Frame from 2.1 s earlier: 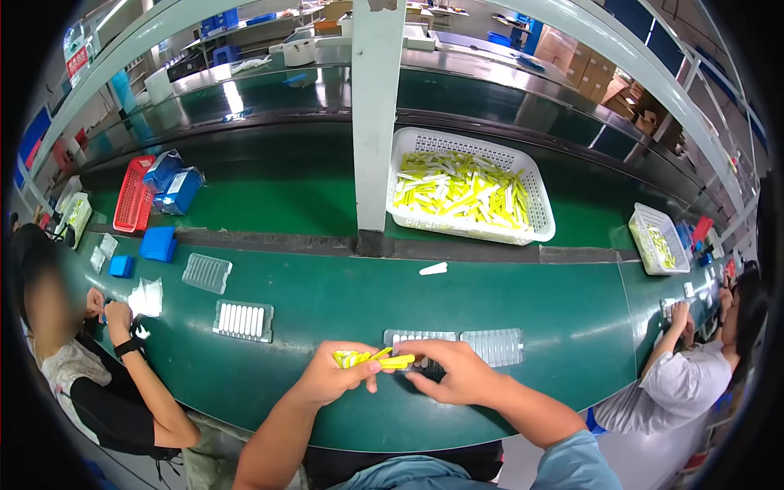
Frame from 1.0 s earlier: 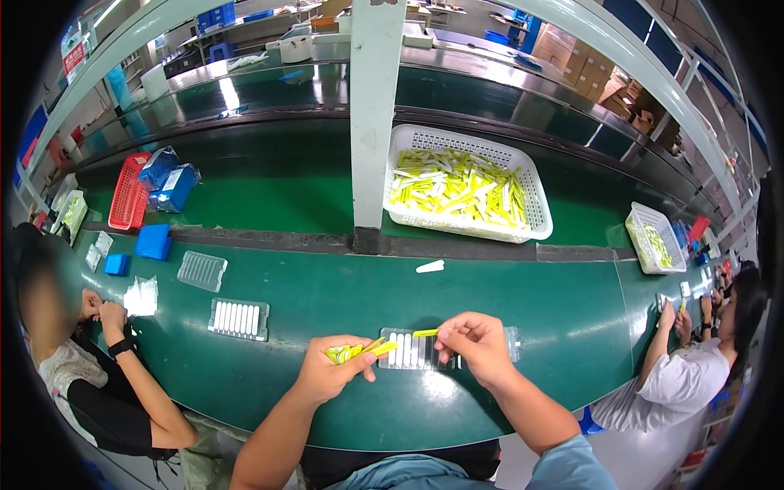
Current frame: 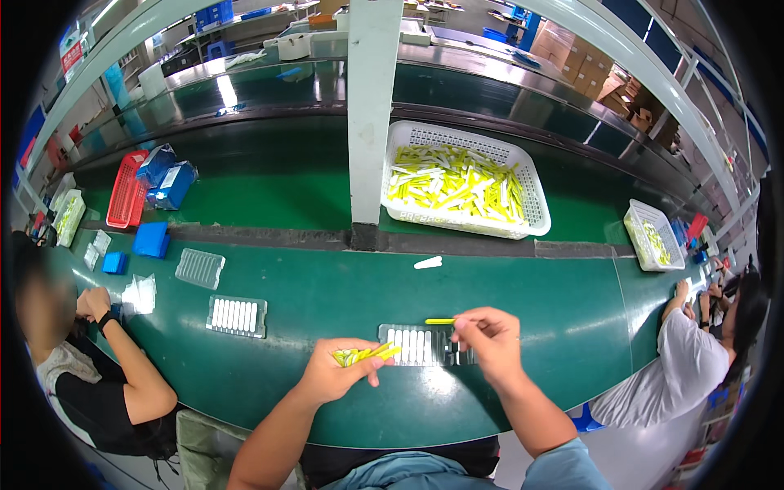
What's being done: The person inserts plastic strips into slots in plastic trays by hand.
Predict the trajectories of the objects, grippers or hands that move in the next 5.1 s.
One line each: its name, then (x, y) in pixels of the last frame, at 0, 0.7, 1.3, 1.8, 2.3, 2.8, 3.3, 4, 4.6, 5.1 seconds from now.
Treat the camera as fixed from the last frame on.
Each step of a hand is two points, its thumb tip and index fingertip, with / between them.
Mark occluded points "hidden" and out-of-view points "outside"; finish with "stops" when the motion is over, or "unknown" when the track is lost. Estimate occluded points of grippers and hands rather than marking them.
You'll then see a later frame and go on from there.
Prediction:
bunch of yellow-white plastic strips: (358, 355) (356, 352) (353, 356) (351, 352) (349, 351) (338, 349) (338, 351) (337, 354) (319, 347) (314, 344)
clear slotted plastic tray: (418, 345) (418, 345) (418, 345) (418, 345) (418, 345) (418, 350) (404, 358) (398, 382) (391, 366) (389, 357)
yellow-white plastic strip: (441, 321) (427, 347) (428, 348) (428, 348) (428, 348) hidden hidden hidden hidden hidden
yellow-white plastic strip: hidden hidden (419, 332) (440, 349) (436, 345) hidden hidden hidden hidden hidden
left hand: (380, 362)/(388, 351) (378, 357)/(384, 347) (377, 366)/(386, 358) (375, 360)/(384, 351) (372, 358)/(381, 349) (353, 355)/(367, 345) (363, 351)/(364, 367) (363, 354)/(356, 376) (358, 352)/(343, 359) (353, 347)/(337, 352)
right hand: (459, 323)/(453, 323) (438, 346)/(425, 315) (433, 336)/(435, 334) (441, 373)/(443, 354) (444, 379)/(439, 352) (437, 370)/(439, 322) (422, 388)/(406, 359) (425, 381)/(377, 374) (416, 381)/(376, 356) (424, 381)/(382, 345)

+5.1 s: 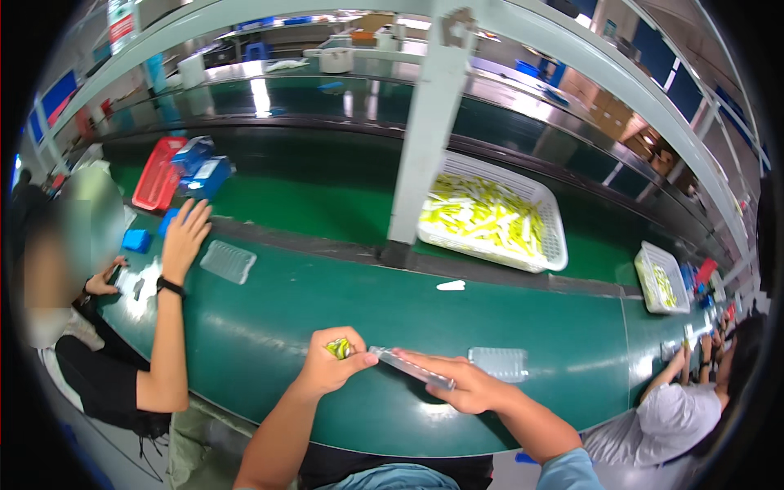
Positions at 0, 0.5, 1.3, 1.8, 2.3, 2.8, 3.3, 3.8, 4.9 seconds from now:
bunch of yellow-white plastic strips: (339, 348) (290, 409) (386, 385) (434, 376) (538, 409) (580, 404) (587, 387) hidden (581, 403)
clear slotted plastic tray: (410, 367) (280, 341) (231, 313) stops
yellow-white plastic strip: hidden hidden (454, 427) (454, 427) (454, 427) (454, 427) (454, 427) hidden (554, 455)
left hand: (376, 355)/(360, 358) (337, 413)/(320, 407) (413, 381)/(395, 383) (454, 364)/(454, 356) (550, 407)/(553, 406) (587, 404)/(589, 401) (588, 381)/(586, 376) (437, 430)/(441, 427) (588, 402)/(588, 399)
right hand: (438, 394)/(404, 356) (297, 341)/(268, 327) (459, 481)/(466, 479) (478, 454)/(478, 453) (423, 471)/(419, 476) (412, 467)/(400, 472) (438, 445)/(441, 445) (438, 422)/(442, 419) (537, 455)/(537, 455)

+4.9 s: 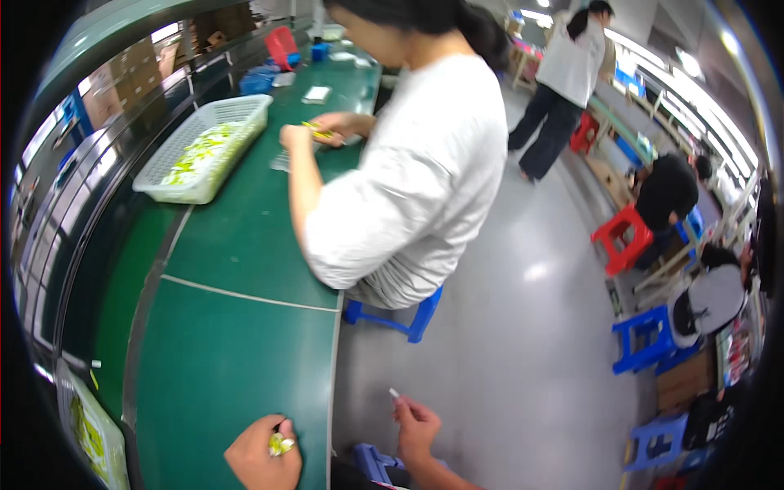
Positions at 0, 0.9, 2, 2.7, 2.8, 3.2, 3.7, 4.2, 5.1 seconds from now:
bunch of yellow-white plastic strips: (279, 443) outside hidden hidden hidden hidden hidden hidden outside
yellow-white plastic strip: (394, 394) (259, 388) outside hidden hidden hidden outside outside hidden
left hand: (284, 423)/(278, 420) outside unknown
right hand: (391, 405)/(393, 401) (269, 389)/(270, 377) outside unknown

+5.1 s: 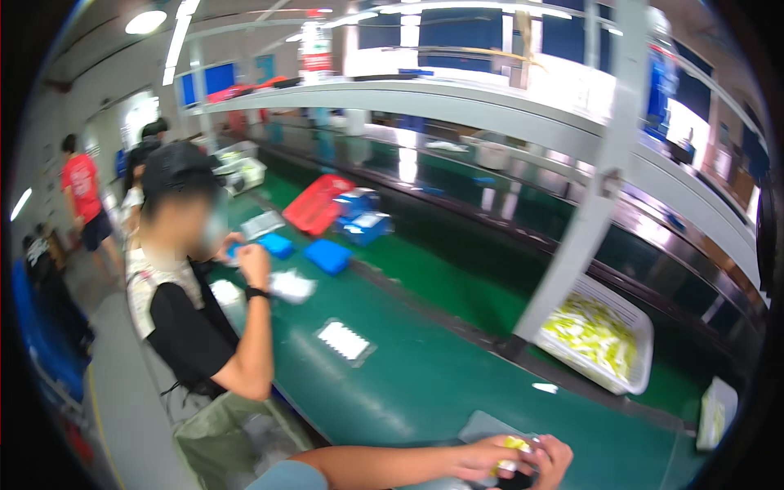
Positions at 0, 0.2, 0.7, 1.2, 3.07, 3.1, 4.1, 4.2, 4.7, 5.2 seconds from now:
bunch of yellow-white plastic strips: (511, 453) (515, 451) (527, 444) (524, 448) (503, 443) (503, 442) (505, 448) (505, 449) (504, 439) (506, 457)
left hand: (530, 456)/(540, 453) (542, 466)/(551, 462) (538, 463)/(545, 461) (532, 471)/(539, 473) (521, 451)/(521, 459) (520, 449)/(521, 457) (522, 455)/(531, 455) (520, 457)/(529, 456) (521, 447)/(528, 446) (516, 472)/(524, 465)
right hand: (495, 485)/(544, 447) (518, 473)/(553, 447) (518, 474)/(550, 442) (541, 465)/(545, 459) (556, 459)/(555, 459) (556, 458)/(555, 459) (548, 458)/(557, 449) (544, 462)/(555, 450) (545, 471)/(545, 463) (525, 472)/(531, 465)

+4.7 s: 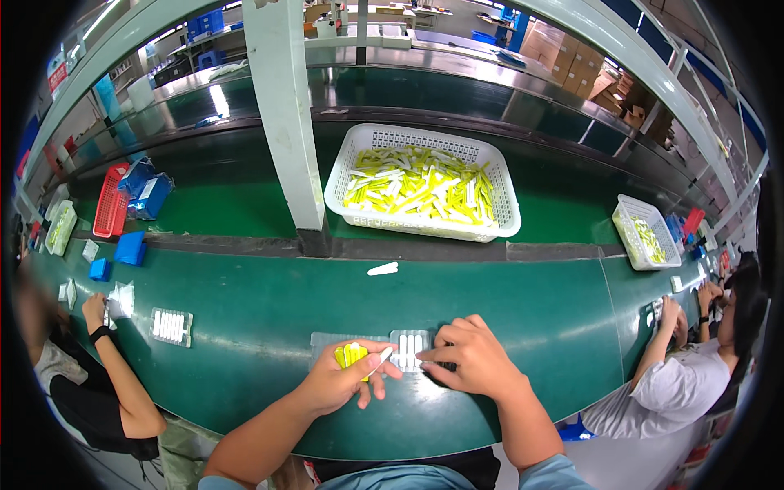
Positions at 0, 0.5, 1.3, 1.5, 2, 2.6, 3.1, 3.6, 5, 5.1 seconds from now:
bunch of yellow-white plastic strips: (354, 355) (371, 372) (366, 367) (370, 368) (369, 372) (364, 367) stops
yellow-white plastic strip: hidden (398, 373) (447, 329) (433, 354) hidden hidden hidden hidden hidden hidden
yellow-white plastic strip: hidden hidden hidden hidden (402, 380) (431, 350) (457, 345) (438, 350) hidden hidden
left hand: (378, 356)/(392, 348) (395, 385)/(402, 371) (386, 376)/(390, 375) (388, 377)/(390, 376) (387, 382)/(391, 381) (383, 379)/(386, 373) (387, 381)/(391, 380) (387, 379)/(391, 376) stops
right hand: (435, 365)/(426, 359) (406, 381)/(407, 370) (465, 330)/(462, 326) (442, 351)/(443, 348) (418, 372)/(420, 349) (436, 368)/(440, 355) (467, 335)/(465, 337) (439, 349)/(441, 326) (450, 342)/(446, 341) (464, 334)/(461, 332)

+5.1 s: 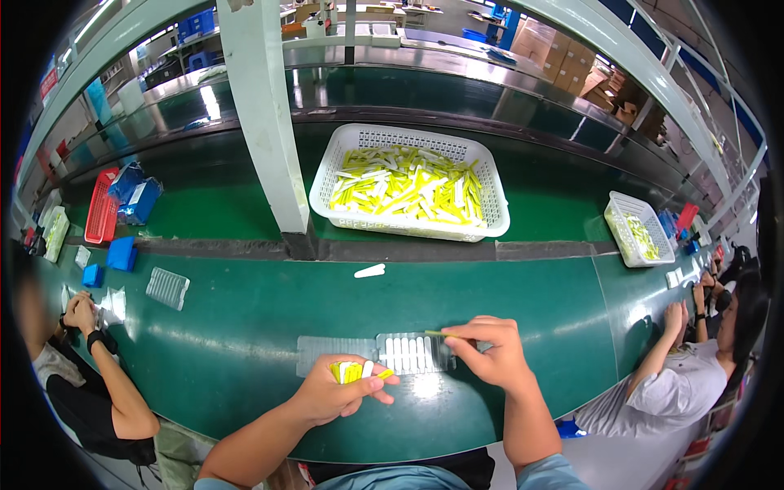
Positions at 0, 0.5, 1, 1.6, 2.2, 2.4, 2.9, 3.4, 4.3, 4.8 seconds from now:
bunch of yellow-white plastic strips: (353, 371) (357, 375) (351, 371) (352, 368) (354, 373) (352, 371) (353, 368) (350, 365) (305, 411) (321, 479)
yellow-white plastic strip: hidden (408, 371) (429, 350) (435, 349) hidden hidden hidden hidden hidden hidden
yellow-white plastic strip: hidden hidden hidden hidden (403, 367) (445, 354) (442, 348) (440, 344) hidden hidden
yellow-white plastic strip: hidden hidden hidden hidden hidden hidden hidden hidden (352, 385) (335, 362)
left hand: (377, 381)/(384, 374) (381, 383)/(388, 378) (376, 380)/(382, 371) (374, 379)/(381, 371) (378, 379)/(385, 372) (375, 378)/(380, 372) (375, 375)/(378, 369) (373, 373)/(378, 367) (332, 416)/(336, 405) (329, 484)/(343, 467)
right hand: (453, 335)/(450, 333) (413, 368)/(413, 365) (436, 368)/(439, 351) (435, 356)/(439, 338) (415, 362)/(411, 356) (453, 347)/(450, 342) (428, 356)/(430, 321) (417, 355)/(432, 315) (369, 380)/(366, 377) (335, 346)/(340, 344)

